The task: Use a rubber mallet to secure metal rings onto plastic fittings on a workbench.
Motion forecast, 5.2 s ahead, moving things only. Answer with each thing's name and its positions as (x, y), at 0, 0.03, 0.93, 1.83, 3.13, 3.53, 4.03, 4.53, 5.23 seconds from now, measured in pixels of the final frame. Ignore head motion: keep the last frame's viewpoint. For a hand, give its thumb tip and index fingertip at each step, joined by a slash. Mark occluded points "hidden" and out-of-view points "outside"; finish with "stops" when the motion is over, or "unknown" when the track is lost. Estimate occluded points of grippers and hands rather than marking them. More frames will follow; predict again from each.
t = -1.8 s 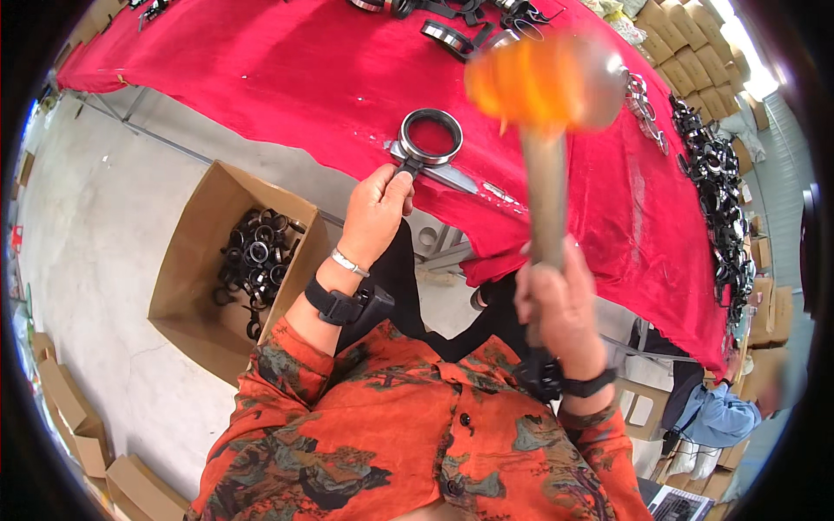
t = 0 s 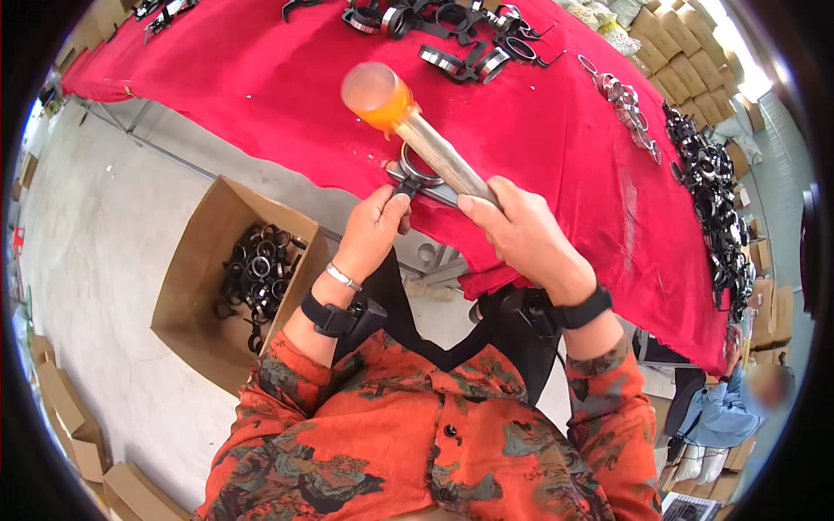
orange rubber mallet with wooden handle: (417, 133) (412, 129) (516, 204) (522, 203) (475, 142) (463, 138) (475, 110) (545, 163) (527, 193)
black plastic fitting with metal ring: (420, 167) (416, 167) (428, 166) (435, 162) (438, 165) (434, 167) (434, 165) (435, 165) (425, 160)
left hand: (406, 195)/(402, 214) (405, 197)/(402, 215) (412, 197)/(409, 215) (413, 195)/(413, 214) (420, 203)/(417, 222) (415, 205)/(413, 223) (413, 201)/(409, 221) (414, 200)/(414, 217) (413, 196)/(412, 214)
right hand: (469, 208)/(492, 218) (469, 209)/(493, 219) (514, 290)/(523, 287) (515, 280)/(512, 287) (493, 209)/(503, 232) (489, 207)/(501, 229) (507, 195)/(510, 217) (542, 239)/(518, 259) (514, 284)/(519, 286)

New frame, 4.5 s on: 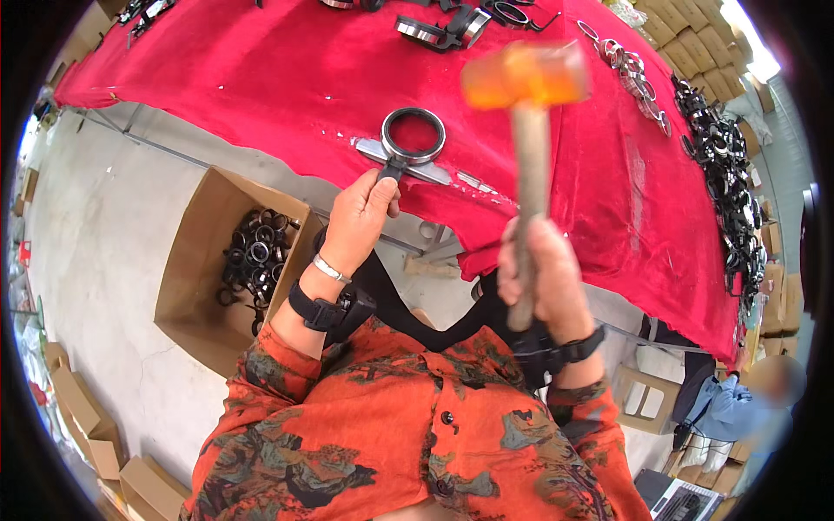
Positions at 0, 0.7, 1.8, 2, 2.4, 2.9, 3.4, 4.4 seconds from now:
orange rubber mallet with wooden handle: (530, 130) (509, 164) (510, 208) (509, 208) (505, 91) (425, 80) (424, 145) (509, 192)
black plastic fitting with metal ring: (412, 139) (400, 135) (376, 164) (381, 143) (389, 137) (402, 134) (360, 151) hidden
black plastic fitting with metal ring: (421, 31) (421, 31) (421, 31) (421, 31) (421, 31) (421, 31) (421, 31) (400, 46)
left hand: (390, 179)/(394, 197) (389, 175)/(392, 194) (374, 219)/(357, 208) (364, 194)/(373, 203) (363, 176)/(375, 194) (373, 175)/(380, 195) (322, 191)/(334, 208) (401, 57)/(377, 46)
right hand: (530, 216)/(505, 237) (498, 267)/(507, 268) (519, 287)/(491, 286) (518, 290)/(494, 286) (477, 206)/(488, 207) (445, 181)/(475, 178) (461, 253)/(475, 246) (542, 274)/(501, 268)

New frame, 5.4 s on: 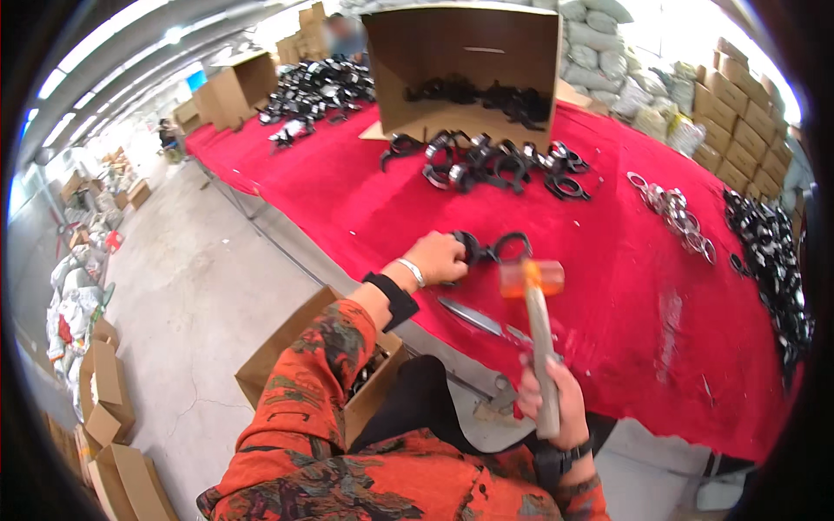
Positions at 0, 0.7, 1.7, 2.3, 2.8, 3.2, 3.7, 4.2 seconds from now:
orange rubber mallet with wooden handle: (537, 313) (545, 332) (556, 314) (481, 312) (529, 284) (513, 277) (486, 279) (541, 261)
black plastic fitting with metal ring: (463, 247) (476, 262) (475, 301) stops
black plastic fitting with metal ring: (509, 249) (467, 217) stops
left hand: (464, 267)/(452, 263) (462, 291)/(467, 266) (460, 326)/(461, 340) (462, 328)/(463, 345) (462, 328)/(460, 346) (461, 326)/(458, 343) (458, 327)/(454, 344) (454, 329)/(454, 347)
right hand: (555, 360)/(529, 361) (552, 387)/(528, 384) (541, 403)/(543, 391) (494, 384)/(511, 368) (531, 347)/(538, 361) (519, 341)/(534, 350) (511, 341)/(534, 342) (548, 335)/(558, 352)

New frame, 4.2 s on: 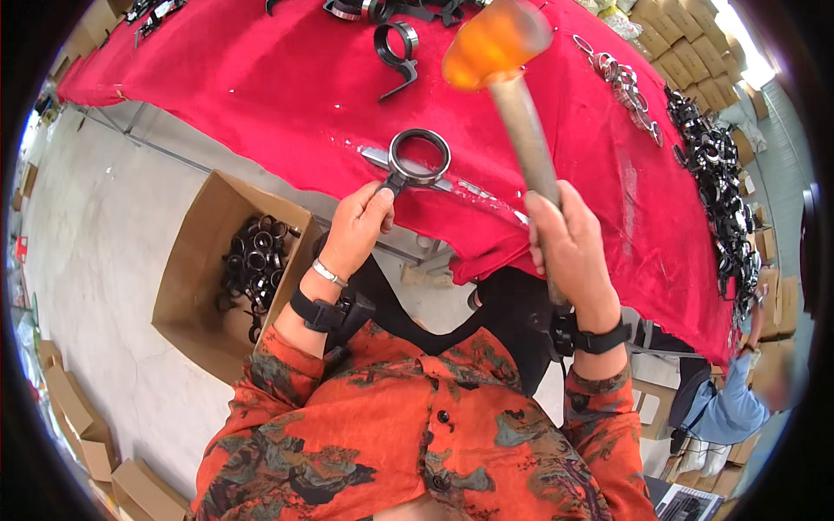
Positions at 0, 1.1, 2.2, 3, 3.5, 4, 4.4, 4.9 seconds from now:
orange rubber mallet with wooden handle: (513, 102) (464, 197) (460, 121) (440, 129) (533, 123) (542, 177) (489, 213) (423, 153)
black plastic fitting with metal ring: (417, 159) (402, 150) (432, 159) (422, 159) (417, 156) (426, 156) (418, 156) (430, 151)
left hand: (388, 193)/(389, 216) (394, 190)/(396, 212) (402, 189)/(397, 212) (392, 187)/(392, 210) (388, 188)/(388, 211) (396, 187)/(398, 211) (397, 187)/(399, 211) (403, 181)/(402, 208)
right hand: (527, 198)/(536, 219) (484, 282)/(500, 271) (482, 202)/(503, 213) (480, 208)/(504, 214) (546, 206)/(538, 225) (523, 261)/(519, 268) (495, 282)/(515, 277) (468, 236)/(495, 230)

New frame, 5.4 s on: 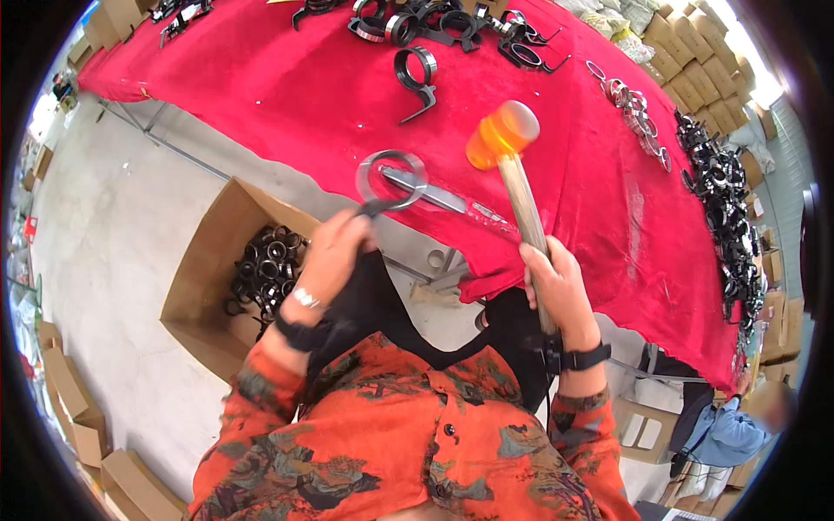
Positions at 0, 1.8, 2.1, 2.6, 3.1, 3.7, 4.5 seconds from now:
orange rubber mallet with wooden handle: (515, 178) (508, 163) (429, 178) (463, 122) (506, 105) (496, 201) (417, 175)
black plastic fitting with metal ring: (414, 73) (417, 161) (431, 160) (418, 161) (416, 162) (416, 158) (425, 155)
left hand: (361, 219)/(367, 237) (393, 194)/(395, 215) (400, 190)/(402, 211) (399, 193)/(399, 214) (392, 193)/(395, 214) (389, 188)/(395, 207) (397, 186)/(397, 208)
right hand: (524, 247)/(529, 261) (515, 282)/(521, 278) (475, 256)/(500, 254) (496, 187)/(514, 210) (532, 184)/(530, 212) (497, 275)/(498, 284) (467, 244)/(495, 239)

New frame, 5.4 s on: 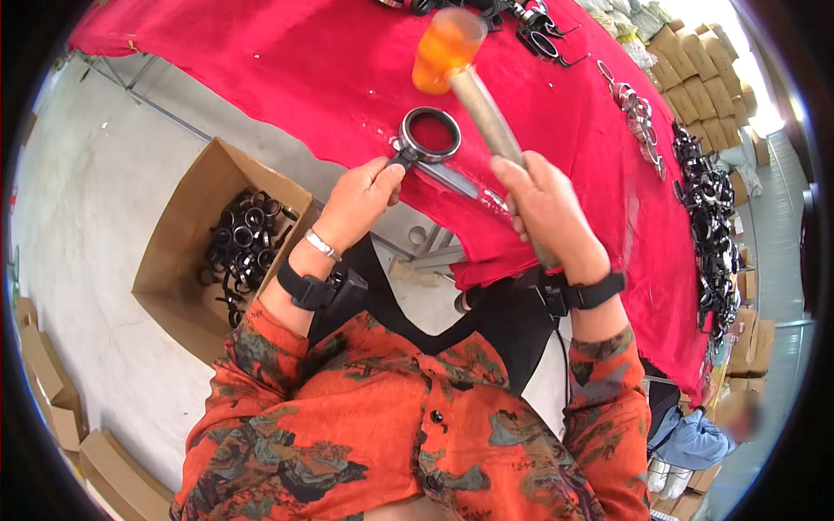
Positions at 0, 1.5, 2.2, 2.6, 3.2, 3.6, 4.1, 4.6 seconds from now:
orange rubber mallet with wooden handle: (473, 95) (527, 151) (477, 141) (411, 101) (458, 103) (510, 124) (515, 203) (515, 220)
black plastic fitting with metal ring: (429, 138) (429, 134) (412, 131) (405, 139) (422, 133) (423, 135) (427, 141) (415, 143)
left hand: (400, 163)/(393, 187) (393, 165)/(390, 189) (390, 161)/(391, 186) (391, 166)/(391, 189) (394, 162)/(390, 189) (396, 164)/(392, 190) (401, 186)/(391, 169) (391, 197)/(406, 194)
right hand: (498, 163)/(516, 187) (520, 232)/(517, 247) (494, 256)/(512, 241) (459, 216)/(491, 206) (488, 168)/(507, 187) (515, 187)/(520, 208) (504, 274)/(506, 275) (499, 283)/(496, 282)

